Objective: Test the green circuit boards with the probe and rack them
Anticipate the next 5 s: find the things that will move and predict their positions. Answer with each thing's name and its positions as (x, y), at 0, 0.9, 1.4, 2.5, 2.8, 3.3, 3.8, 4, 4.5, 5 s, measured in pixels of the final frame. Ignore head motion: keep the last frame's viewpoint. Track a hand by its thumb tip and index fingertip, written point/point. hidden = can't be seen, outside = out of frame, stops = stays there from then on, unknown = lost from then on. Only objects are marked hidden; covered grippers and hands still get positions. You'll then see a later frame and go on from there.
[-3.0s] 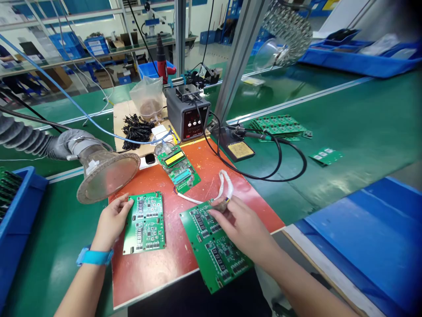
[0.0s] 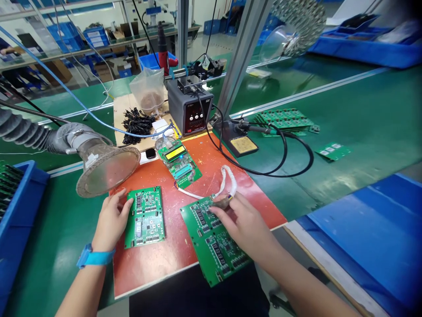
test probe with white cable: (222, 203) (222, 203) (222, 205) (250, 243) (248, 241) (250, 246) stops
left hand: (132, 199)/(126, 190) (189, 224)/(183, 207) (192, 224)/(185, 212) (192, 225)/(185, 211) stops
right hand: (214, 206)/(215, 206) (215, 206)/(214, 206) (215, 207)/(214, 205) (240, 246)/(237, 238) (238, 244)/(234, 240) (239, 247)/(237, 241) stops

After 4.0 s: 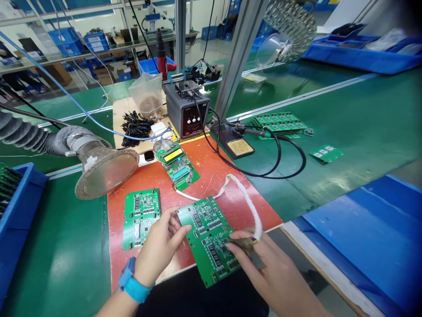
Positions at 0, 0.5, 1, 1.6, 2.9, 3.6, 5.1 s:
test probe with white cable: (243, 242) (243, 243) (243, 244) (256, 214) (217, 205) stops
green circuit board: (210, 240) (210, 241) (210, 241) (193, 232) (143, 221) (142, 217) (142, 217)
left hand: (188, 225)/(183, 211) (187, 225)/(183, 212) (188, 225)/(183, 212) (168, 222)/(159, 208) (129, 206)/(126, 197) (160, 209)/(144, 191) (169, 210)/(157, 192)
right hand: (234, 247)/(232, 240) (234, 246)/(232, 240) (233, 246)/(232, 239) (238, 217)/(235, 212) (209, 208)/(209, 208) stops

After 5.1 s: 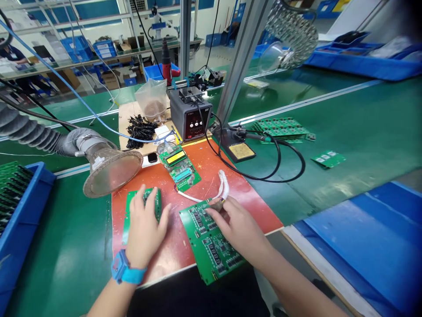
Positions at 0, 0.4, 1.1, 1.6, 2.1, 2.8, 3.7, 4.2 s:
test probe with white cable: (217, 205) (241, 234) (239, 237) (240, 239) (239, 238) (238, 237) (231, 202) (216, 200)
green circuit board: (211, 240) (211, 240) (211, 240) (211, 240) (211, 240) (208, 236) (171, 226) (146, 215)
left hand: (170, 207)/(158, 190) (195, 229)/(187, 207) (191, 225)/(187, 206) (191, 225)/(185, 206) (191, 224)/(184, 209) (190, 224)/(183, 206) (152, 206)/(148, 197) (130, 196)/(127, 189)
right hand: (210, 207)/(210, 208) (232, 237)/(230, 236) (230, 239)/(227, 235) (230, 241)/(228, 236) (230, 240)/(228, 235) (228, 239)/(227, 233) (222, 205)/(220, 205) (210, 202)/(210, 204)

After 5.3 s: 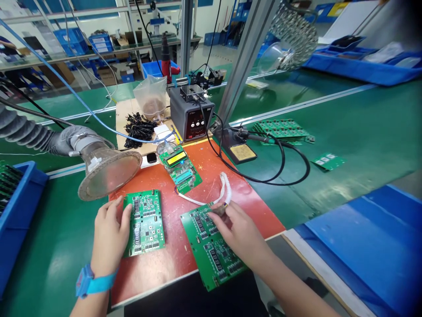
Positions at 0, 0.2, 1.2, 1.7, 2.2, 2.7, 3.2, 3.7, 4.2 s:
test probe with white cable: (218, 210) (219, 209) (218, 208) (219, 209) (231, 211) (246, 246) (245, 250) stops
left hand: (131, 206)/(125, 197) (165, 220)/(148, 199) (198, 254)/(199, 231) (199, 241)/(201, 237) (199, 244)/(199, 234) (198, 240)/(195, 222) (198, 242)/(195, 223) (191, 236)/(195, 225) (191, 237)/(185, 219)
right hand: (212, 212)/(212, 212) (212, 212)/(212, 214) (211, 211)/(210, 212) (212, 212)/(211, 212) (221, 216)/(221, 215) (236, 247)/(233, 242) (235, 251)/(233, 246) stops

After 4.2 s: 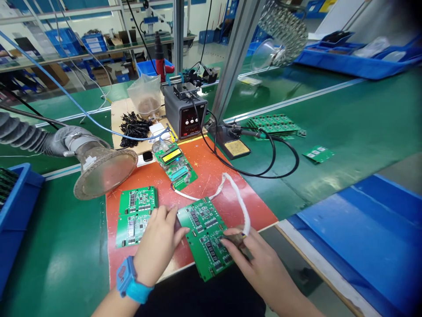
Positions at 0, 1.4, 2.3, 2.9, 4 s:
test probe with white cable: (235, 238) (237, 240) (217, 205) (213, 205) (212, 207)
green circuit board: (207, 239) (207, 241) (140, 221) stops
left hand: (185, 227)/(179, 210) (187, 231)/(180, 217) (123, 201)/(121, 191) (120, 205)/(117, 197) (176, 251)/(183, 244)
right hand: (226, 240)/(224, 234) (228, 242)/(226, 237) (210, 208)/(209, 208) (207, 209)/(207, 210) (207, 211)/(207, 211)

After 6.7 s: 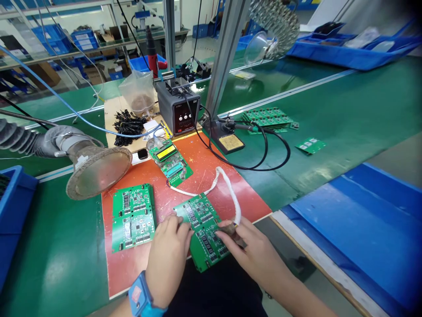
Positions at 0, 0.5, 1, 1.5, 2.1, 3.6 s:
test probe with white cable: (228, 229) (229, 231) (230, 231) (230, 231) (230, 230) (208, 197)
green circuit board: (200, 231) (200, 231) (200, 231) (200, 231) (200, 231) (131, 221)
left hand: (189, 231)/(190, 226) (190, 231)/(189, 217) (183, 217)/(185, 207) (186, 219)/(185, 209) (185, 218)/(185, 209) (114, 197)/(113, 193)
right hand: (221, 232)/(218, 229) (220, 233)/(219, 229) (222, 233)/(219, 229) (222, 233)/(219, 229) (223, 232)/(220, 228) (202, 202)/(203, 205)

